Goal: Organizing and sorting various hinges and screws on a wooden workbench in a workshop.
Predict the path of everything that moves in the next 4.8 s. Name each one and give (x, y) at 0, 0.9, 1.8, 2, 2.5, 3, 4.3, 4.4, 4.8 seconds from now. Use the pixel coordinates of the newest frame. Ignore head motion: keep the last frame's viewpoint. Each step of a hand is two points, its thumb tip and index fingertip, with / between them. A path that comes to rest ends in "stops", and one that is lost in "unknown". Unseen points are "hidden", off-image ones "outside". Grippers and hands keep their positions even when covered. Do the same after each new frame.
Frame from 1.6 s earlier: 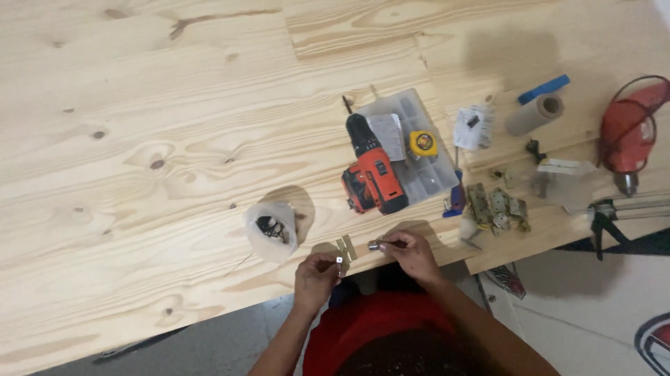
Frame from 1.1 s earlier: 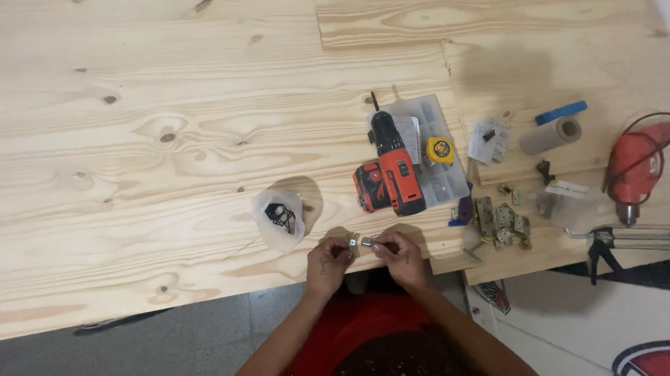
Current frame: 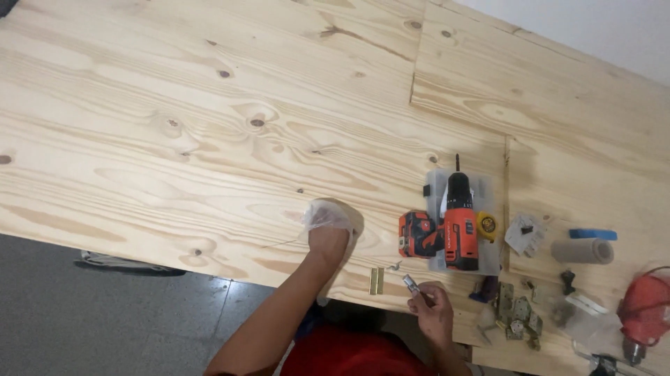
small silver bracket: hidden (327, 233) (267, 204) (267, 204) (267, 204) (267, 204) hidden hidden hidden
left hand: (345, 230)/(341, 224) (315, 237)/(319, 235) (317, 250)/(331, 244) (334, 236)/(337, 239) (356, 233)/(332, 215) (330, 226)/(327, 225) (261, 203)/(263, 187) (275, 200)/(278, 219) unknown
right hand: (415, 290)/(420, 291) (410, 289)/(420, 280) (401, 298)/(415, 281) (402, 295)/(417, 278) (402, 294)/(414, 280) (402, 291)/(413, 279) (411, 287)/(412, 292) (427, 291)/(426, 297) (452, 315)/(453, 319)

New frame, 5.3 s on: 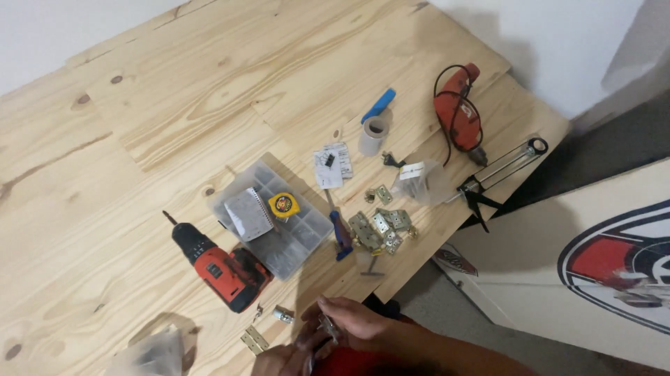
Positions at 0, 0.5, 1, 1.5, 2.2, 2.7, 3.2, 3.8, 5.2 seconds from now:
small silver bracket: (329, 327) (386, 288) hidden hidden hidden hidden hidden hidden hidden
clear plastic bag of brass hinges: (421, 182) (421, 182) (421, 182) (426, 182) (441, 187) (440, 188) (437, 187) (447, 180) (447, 180)
small blue tool: (343, 253) (343, 253) (343, 253) (343, 253) (343, 253) (343, 253) (343, 253) (343, 253) (363, 239)
left hand: (324, 347)/(325, 342) (409, 301)/(409, 283) (414, 301)/(409, 287) (420, 212)/(419, 197) (431, 221)/(431, 216) (430, 208)/(429, 203) (439, 212)/(437, 207) (371, 249)/(359, 245) (350, 249)/(343, 241)
right hand: (320, 295)/(304, 317) (393, 251)/(387, 267) (417, 239)/(409, 250) (453, 176)/(450, 179) (462, 181)/(453, 187) (458, 191)/(452, 188) (434, 198)/(429, 199) (452, 221)/(448, 218) (403, 219)/(408, 187)

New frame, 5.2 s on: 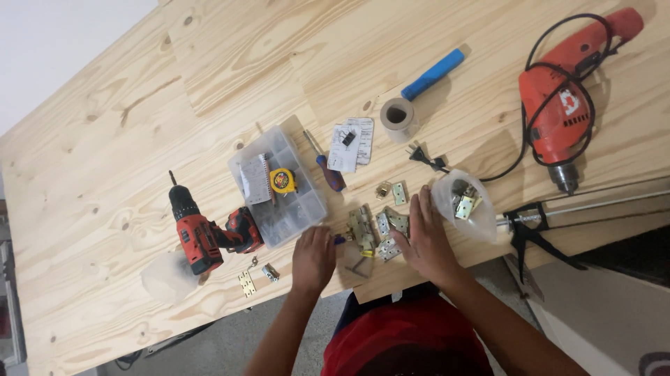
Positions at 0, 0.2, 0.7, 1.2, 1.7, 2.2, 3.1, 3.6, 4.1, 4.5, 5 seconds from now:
bunch of brass hinges: (378, 229) (378, 229) (378, 229) (369, 232) (379, 225) (382, 221) (384, 229) (403, 227) stops
left hand: (332, 241)/(329, 230) (330, 265)/(314, 249) (339, 250)/(339, 236) (344, 245)/(340, 235) (374, 231)/(354, 205) (387, 198)/(371, 193) (370, 210)/(369, 213) (415, 263)/(389, 210) (409, 245)/(408, 212) (404, 234)/(401, 213) (396, 233)/(396, 222)
right hand: (388, 234)/(411, 197) (378, 242)/(396, 203) (379, 223)/(378, 195) (380, 226)/(377, 205) (383, 274)/(389, 209) (377, 270)/(382, 204) (380, 253)/(383, 205) (426, 269)/(424, 211) (410, 249)/(407, 216) (410, 237)/(413, 215) (413, 235)/(410, 213)

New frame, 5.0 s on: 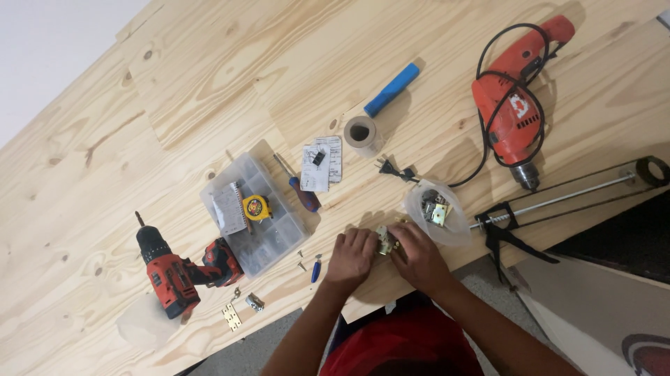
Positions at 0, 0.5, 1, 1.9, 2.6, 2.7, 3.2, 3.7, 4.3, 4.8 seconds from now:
clear plastic bag of brass hinges: (438, 212) (438, 212) (438, 212) (430, 207) (429, 215) (429, 214) (429, 209) (436, 211) (427, 209) (416, 202)
bunch of brass hinges: (382, 240) (340, 226) (338, 233) (382, 257) (393, 262) (394, 260) (441, 205) (435, 212) (430, 209) (417, 204)
left hand: (375, 246)/(374, 236) (344, 216)/(342, 215) (326, 211)/(336, 208) (391, 242)/(389, 235) (413, 254)/(412, 238) (417, 257)/(417, 239) (458, 207)/(455, 199) (440, 216)/(442, 200) (404, 240)/(410, 219) (392, 217)/(386, 213)
right hand: (391, 247)/(386, 226) (381, 241)/(378, 229) (387, 240)/(386, 240) (447, 216)/(451, 197) (415, 258)/(415, 257) (420, 262)/(420, 248) (454, 240)/(449, 240) (450, 233)/(442, 232) (456, 222)/(453, 222) (449, 214)/(447, 212)

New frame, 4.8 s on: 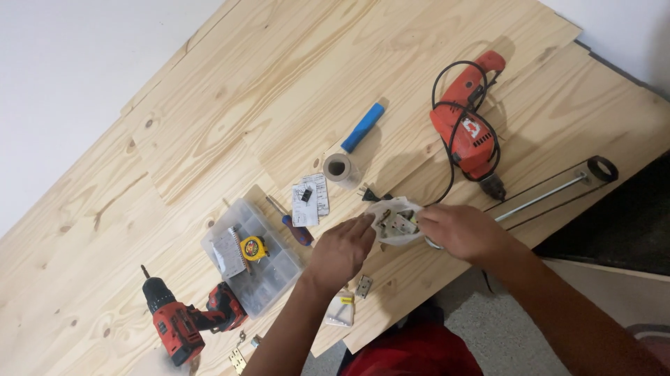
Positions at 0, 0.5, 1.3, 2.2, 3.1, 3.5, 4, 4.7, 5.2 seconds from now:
clear plastic bag of brass hinges: (397, 222) (396, 219) (398, 225) (367, 222) (366, 228) stops
bunch of brass hinges: (397, 223) (396, 218) (399, 225) (367, 224) stops
single small metal hinge: (363, 285) (363, 285) (363, 285) (363, 285) (359, 284) (371, 299) (369, 289) (372, 278) (386, 252)
left hand: (373, 238)/(369, 235) (367, 240)/(361, 227) (390, 249)/(386, 244) (348, 217)/(342, 223) (339, 271)/(337, 266) (346, 244)/(342, 238) (344, 236)/(346, 230) (351, 228)/(354, 219) (281, 324)/(286, 314)
right hand: (424, 229)/(424, 227) (424, 233)/(418, 233) (427, 269)/(396, 259) (398, 220)/(390, 221) (360, 287)/(361, 283) (369, 301)/(375, 300) (367, 293)/(368, 290) (375, 281)/(369, 277) (387, 255)/(384, 249)

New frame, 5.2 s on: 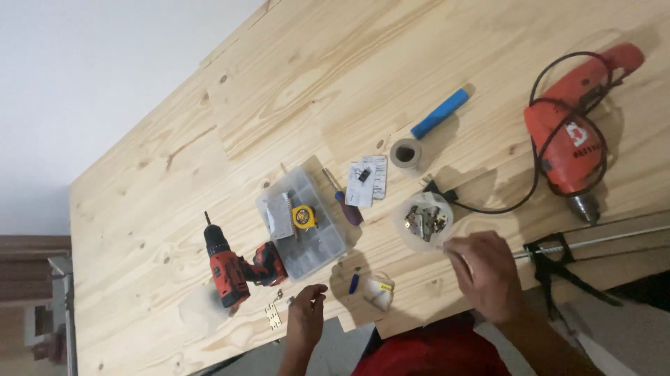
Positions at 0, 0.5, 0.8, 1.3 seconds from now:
left hand: (320, 291)/(326, 283) (341, 275)/(334, 267) (337, 268)/(340, 263) (345, 275)/(345, 272)
right hand: (448, 253)/(446, 247) (417, 234)/(409, 231) (417, 301)/(408, 299) (391, 308)/(387, 301)

